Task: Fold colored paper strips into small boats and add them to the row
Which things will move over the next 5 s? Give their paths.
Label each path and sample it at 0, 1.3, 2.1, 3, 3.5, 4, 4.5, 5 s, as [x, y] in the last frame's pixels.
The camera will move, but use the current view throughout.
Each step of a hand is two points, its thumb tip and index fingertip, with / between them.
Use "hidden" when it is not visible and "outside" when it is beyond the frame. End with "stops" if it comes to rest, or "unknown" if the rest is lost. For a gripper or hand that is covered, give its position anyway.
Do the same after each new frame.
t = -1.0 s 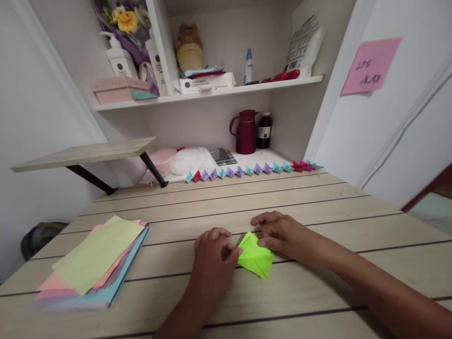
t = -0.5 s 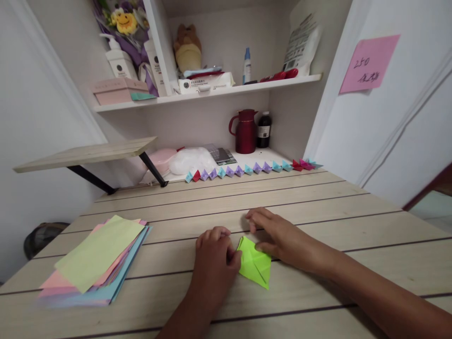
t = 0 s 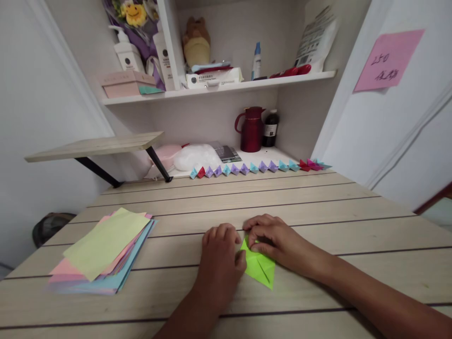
neon green folded paper: [258, 265] [258, 270] [240, 244] [252, 226] [245, 234] [247, 245] [245, 252] [246, 251]
left hand: [236, 254]/[242, 246] [253, 270]/[241, 244] [242, 248]/[241, 256] [242, 252]/[231, 224] [239, 242]/[234, 240] [242, 247]/[240, 252] [226, 248]/[234, 258] [233, 257]/[235, 263]
right hand: [253, 246]/[252, 250] [256, 254]/[262, 256] [248, 240]/[245, 222] [247, 236]/[243, 234] [244, 248]/[236, 242] [248, 246]/[247, 247] [257, 244]/[249, 251] [258, 275]/[244, 246]

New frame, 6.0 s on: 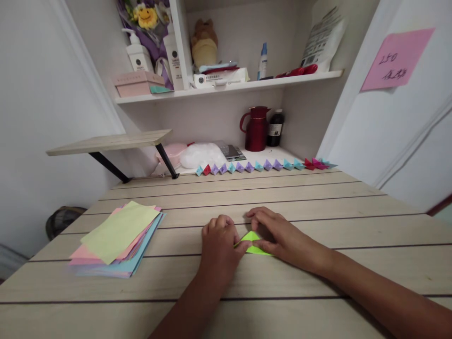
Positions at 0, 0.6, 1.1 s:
left hand: [246, 244]/[238, 245] [212, 227]/[224, 222] [273, 294]/[252, 245]
right hand: [258, 242]/[256, 235] [257, 243]/[252, 246] [258, 247]/[248, 247]

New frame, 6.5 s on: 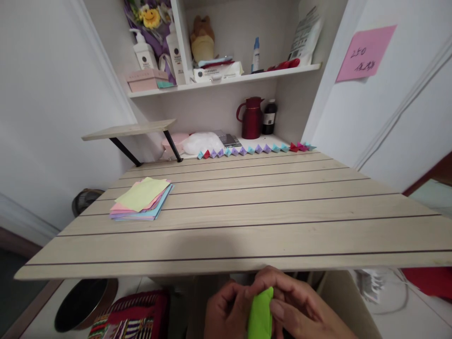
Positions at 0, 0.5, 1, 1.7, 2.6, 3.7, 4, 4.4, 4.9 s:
neon green folded paper: hidden [264, 315] [257, 280] [245, 243] [244, 238] [243, 246] [246, 246] [243, 244] [244, 248]

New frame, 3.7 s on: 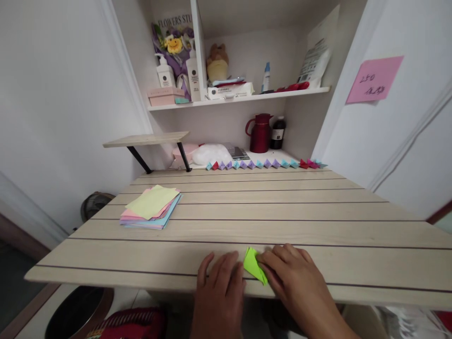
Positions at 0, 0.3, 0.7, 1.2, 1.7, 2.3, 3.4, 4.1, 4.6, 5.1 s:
neon green folded paper: [254, 266] [257, 265] [254, 263] [255, 268] [254, 278] [258, 281] [259, 279] [266, 303] [293, 294] [268, 281]
left hand: [245, 281]/[249, 264] [269, 296]/[260, 263] [251, 288]/[258, 265] [256, 291]/[260, 268] [245, 292]/[250, 274] [248, 288]/[257, 285] [240, 274]/[243, 273] [263, 316]/[257, 288] [273, 294]/[274, 317] [264, 260]/[262, 268]
right hand: [263, 263]/[259, 266] [267, 264]/[257, 259] [270, 298]/[256, 266] [277, 300]/[258, 275] [282, 305]/[259, 277] [275, 304]/[263, 280] [265, 268]/[265, 265] [275, 303]/[262, 296] unknown

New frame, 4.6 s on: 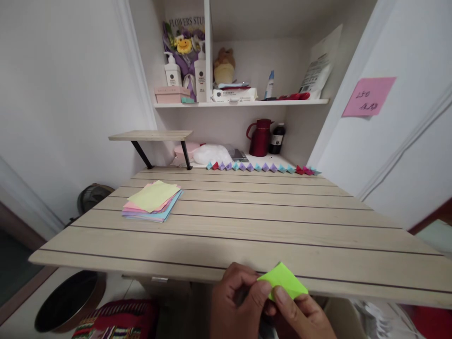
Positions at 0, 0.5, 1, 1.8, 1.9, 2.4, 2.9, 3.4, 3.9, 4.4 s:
neon green folded paper: [282, 282] [260, 273] [261, 275] [258, 265] [257, 264] [257, 264] [256, 263] [252, 261] [256, 258] [255, 260]
left hand: [265, 281]/[264, 300] [257, 254]/[256, 261] [255, 250]/[262, 244] [252, 275]/[260, 275] [252, 272]/[260, 277] [248, 265]/[249, 267] [248, 264]/[248, 263] [230, 259]/[235, 257] [246, 286]/[260, 266] [240, 288]/[255, 266]

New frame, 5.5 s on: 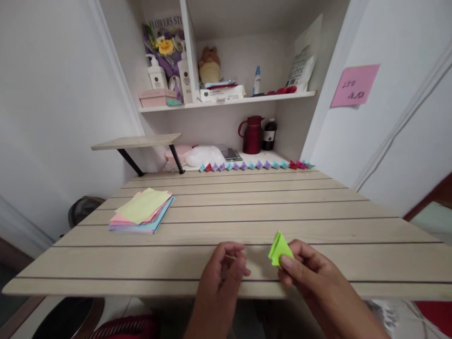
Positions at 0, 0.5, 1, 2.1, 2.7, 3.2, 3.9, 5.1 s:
neon green folded paper: [280, 250] [237, 189] [237, 185] [241, 195] [240, 199] [241, 203] [229, 207] [237, 193]
left hand: [241, 259]/[243, 252] [228, 183]/[236, 188] [237, 189]/[234, 194] [238, 192]/[244, 192] [237, 191]/[242, 195] [235, 190]/[241, 197] [228, 192]/[239, 195] [235, 190]/[244, 187]
right hand: [279, 256]/[285, 270] [237, 191]/[238, 195] [236, 189]/[241, 197] [242, 192]/[238, 190] [248, 194]/[242, 199] [246, 198]/[238, 200] [226, 217]/[223, 199] [236, 195]/[240, 209]

